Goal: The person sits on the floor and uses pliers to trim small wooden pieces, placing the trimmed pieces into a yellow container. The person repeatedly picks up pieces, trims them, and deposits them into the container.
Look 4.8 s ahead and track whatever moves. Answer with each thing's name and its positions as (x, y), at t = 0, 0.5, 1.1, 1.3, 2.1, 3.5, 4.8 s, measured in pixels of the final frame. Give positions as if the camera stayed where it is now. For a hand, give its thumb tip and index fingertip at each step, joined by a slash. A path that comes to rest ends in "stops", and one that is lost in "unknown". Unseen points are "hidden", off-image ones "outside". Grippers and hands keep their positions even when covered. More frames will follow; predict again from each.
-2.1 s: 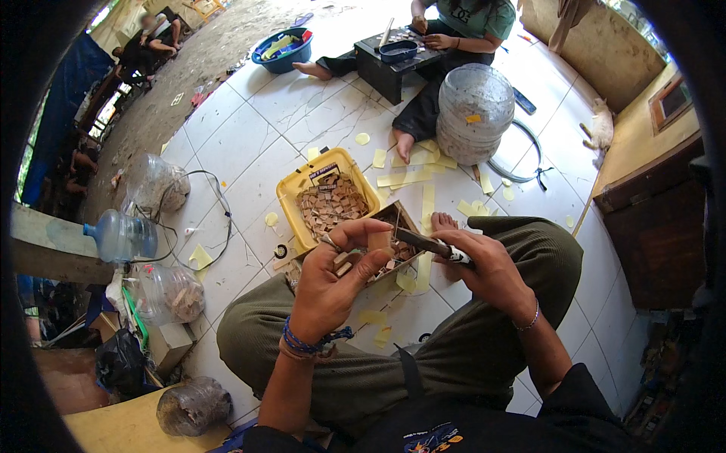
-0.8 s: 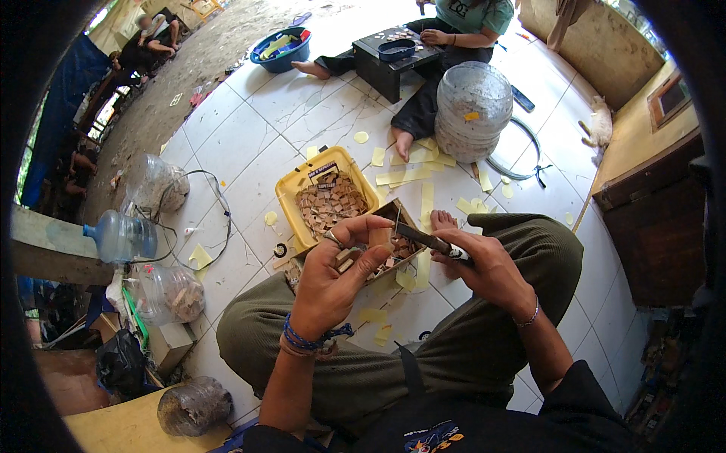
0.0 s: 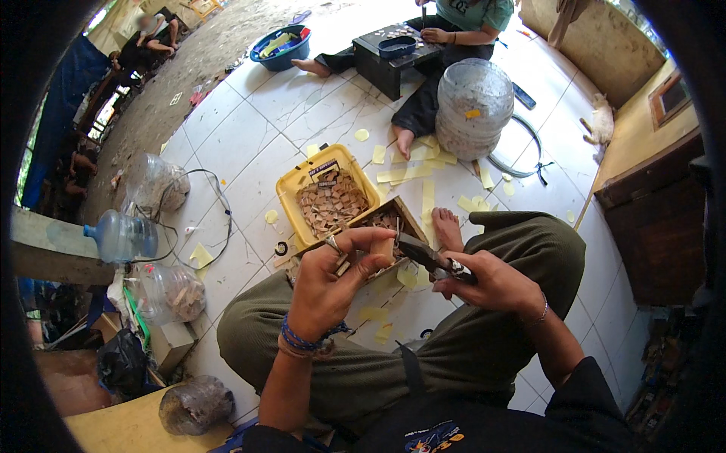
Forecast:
metal pliers: (438, 262) (436, 254) (444, 234) (442, 235) (440, 243) (445, 242) (436, 259)
left hand: (387, 260)/(389, 232) (385, 254)/(382, 217) (391, 254)/(388, 217) (390, 254)/(390, 216) (393, 253)/(390, 233) (382, 264)/(384, 249) (387, 264)/(388, 251)
right hand: (437, 289)/(432, 271) (440, 273)/(434, 246) (457, 252)/(447, 221) (457, 255)/(446, 224) (454, 264)/(446, 231) (442, 267)/(439, 254) (438, 280)/(439, 268)

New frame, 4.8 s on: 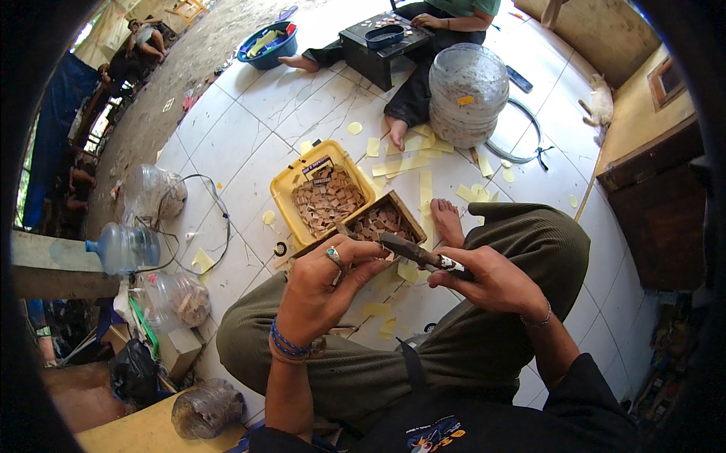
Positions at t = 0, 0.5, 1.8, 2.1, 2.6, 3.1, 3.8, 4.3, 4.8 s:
metal pliers: (430, 258) (430, 259) (431, 272) (430, 266) (430, 268) (422, 335) (459, 230) (428, 243) (415, 251)
small wooden piece with wire: (385, 256) (385, 257) (378, 266) (376, 254) (375, 247) (363, 257) hidden hidden hidden
small wooden piece with wire: hidden hidden hidden hidden hidden hidden hidden (385, 272) (337, 252)
small wooden piece with wire: hidden hidden hidden hidden hidden hidden hidden (379, 256) (348, 248)
left hand: (377, 269)/(378, 255) (378, 268)/(379, 254) (371, 275)/(371, 262) (369, 263)/(369, 253) (370, 252)/(371, 243) (356, 262)/(358, 248) (357, 224)/(330, 199) (374, 237)/(384, 224) (360, 255)/(335, 196)
right hand: (433, 281)/(435, 267) (432, 282)/(435, 266) (437, 295)/(440, 282) (432, 290)/(434, 282) (426, 291)/(434, 295) (436, 352)/(430, 346) (455, 241)/(438, 255) (418, 271)/(416, 256) (422, 271)/(417, 245)

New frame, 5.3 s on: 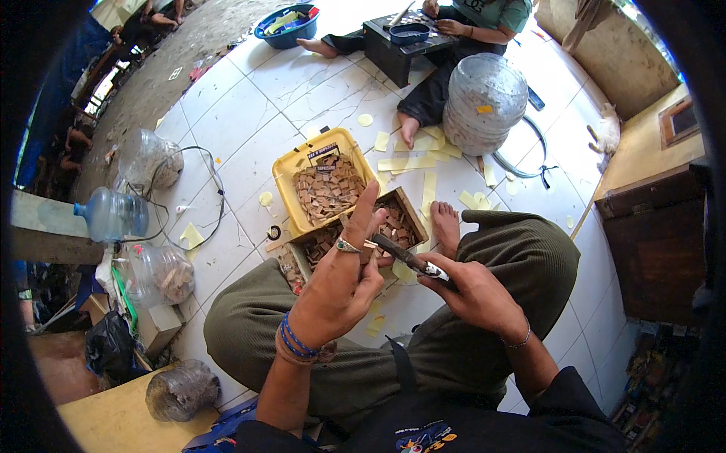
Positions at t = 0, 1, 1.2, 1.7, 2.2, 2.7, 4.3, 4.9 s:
metal pliers: (419, 264) (436, 243) (441, 236) (440, 236) (442, 234) (434, 241) (438, 240) (441, 284)
small wooden piece with wire: (369, 251) (360, 236) (367, 220) (382, 226) (385, 227) (387, 228) (394, 227) (391, 262)
small wooden piece with wire: hidden hidden (350, 239) (348, 252) (357, 257) (354, 257) (355, 257) hidden
left hand: (371, 266)/(369, 186) (351, 220)/(362, 210) (337, 211)/(360, 210) (390, 231)/(381, 210) (402, 240)/(387, 213) (400, 240)/(390, 206) (400, 238)/(393, 212) (385, 269)/(394, 242)
right hand: (425, 284)/(417, 257) (445, 264)/(438, 233) (447, 260)/(444, 223) (447, 261)/(444, 225) (453, 259)/(449, 226) (452, 266)/(439, 226) (457, 267)/(444, 226) (443, 311)/(429, 285)

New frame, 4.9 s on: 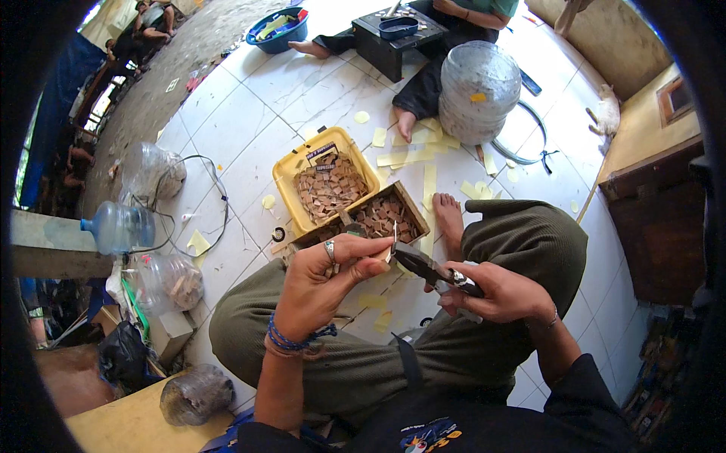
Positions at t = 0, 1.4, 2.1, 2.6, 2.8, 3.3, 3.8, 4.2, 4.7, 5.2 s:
metal pliers: (440, 275) (439, 272) (437, 246) (440, 244) (440, 241) (440, 245) (430, 256) (438, 293) (459, 228) (417, 260)
small wooden piece with wire: (386, 255) (385, 251) (377, 254) (371, 247) (370, 242) (368, 241) (371, 251) (389, 258) hidden hidden
small wooden piece with wire: hidden hidden hidden (339, 264) (341, 262) (331, 261) (337, 262) (337, 270) (337, 248) (337, 228)
left hand: (380, 262)/(388, 235) (382, 265)/(386, 231) (377, 265)/(388, 236) (374, 260)/(380, 222) (375, 256)/(380, 224) (373, 255)/(374, 220) (379, 258)/(378, 248) (381, 271)/(379, 260) (374, 215)/(357, 184) (328, 206)/(333, 188)
right hand: (444, 302)/(429, 276) (439, 299)/(425, 274) (446, 267)/(439, 240) (453, 266)/(443, 234) (455, 265)/(444, 231) (451, 267)/(443, 235) (438, 281)/(431, 252) (438, 313)/(421, 318) (453, 238)/(437, 237) (436, 279)/(418, 243)

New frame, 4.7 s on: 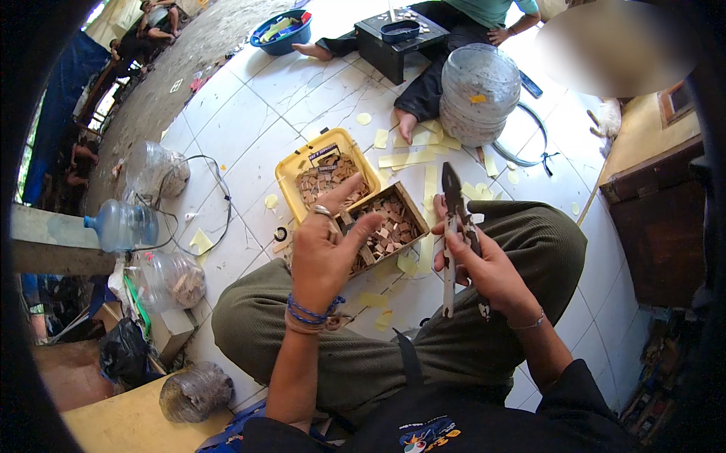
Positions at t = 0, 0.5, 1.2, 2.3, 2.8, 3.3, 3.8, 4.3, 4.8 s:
metal pliers: (457, 226) (415, 258) (424, 241) (442, 231) (453, 236) (448, 270) (465, 231) (450, 248) (448, 249)
small wooden piece with wire: (337, 245) (337, 225) (365, 229) (381, 226) (388, 230) (379, 250) (379, 241) (398, 247) (400, 251)
left hand: (373, 212)/(356, 183) (329, 204)/(334, 187) (349, 205)/(369, 197) (365, 210)/(387, 208) (370, 218)/(399, 219) (370, 233)/(389, 237) (368, 231)/(386, 228) (384, 237)/(401, 230) (388, 241)/(406, 235)
right hand: (450, 236)/(435, 236) (434, 277)/(417, 241) (454, 249)/(431, 212) (469, 251)/(449, 206) (469, 250)/(453, 208) (450, 291)/(435, 267) (454, 255)/(445, 221) (470, 255)/(443, 216) (461, 251)/(441, 214)

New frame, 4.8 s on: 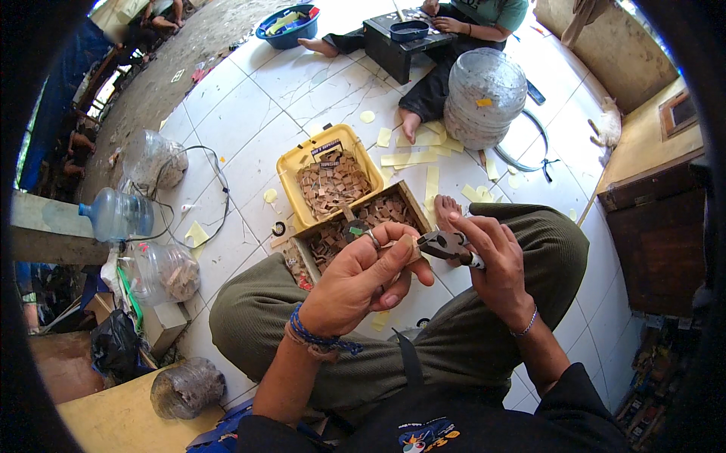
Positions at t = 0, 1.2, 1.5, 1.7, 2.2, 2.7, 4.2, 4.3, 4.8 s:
metal pliers: (455, 249) (454, 287) (450, 267) (450, 267) (447, 270) (445, 271) (456, 260) (454, 264) (456, 272)
small wooden piece with wire: (412, 249) (397, 284) (392, 261) (392, 262) (393, 257) (394, 259) (416, 288) (417, 289) (416, 295)
left hand: (401, 238)/(418, 233) (402, 291)/(403, 280) (394, 268)/(396, 257) (393, 266)/(394, 255) (393, 259)/(395, 251) (393, 262)/(397, 255) (403, 270)/(428, 282) (404, 271)/(430, 286) (404, 274)/(428, 293)
right hand: (467, 252)/(451, 213) (455, 307)/(435, 277) (449, 285)/(431, 252) (450, 284)/(431, 250) (451, 288)/(429, 250) (451, 291)/(429, 254) (455, 275)/(436, 236) (451, 279)/(433, 241) (449, 286)/(429, 247)

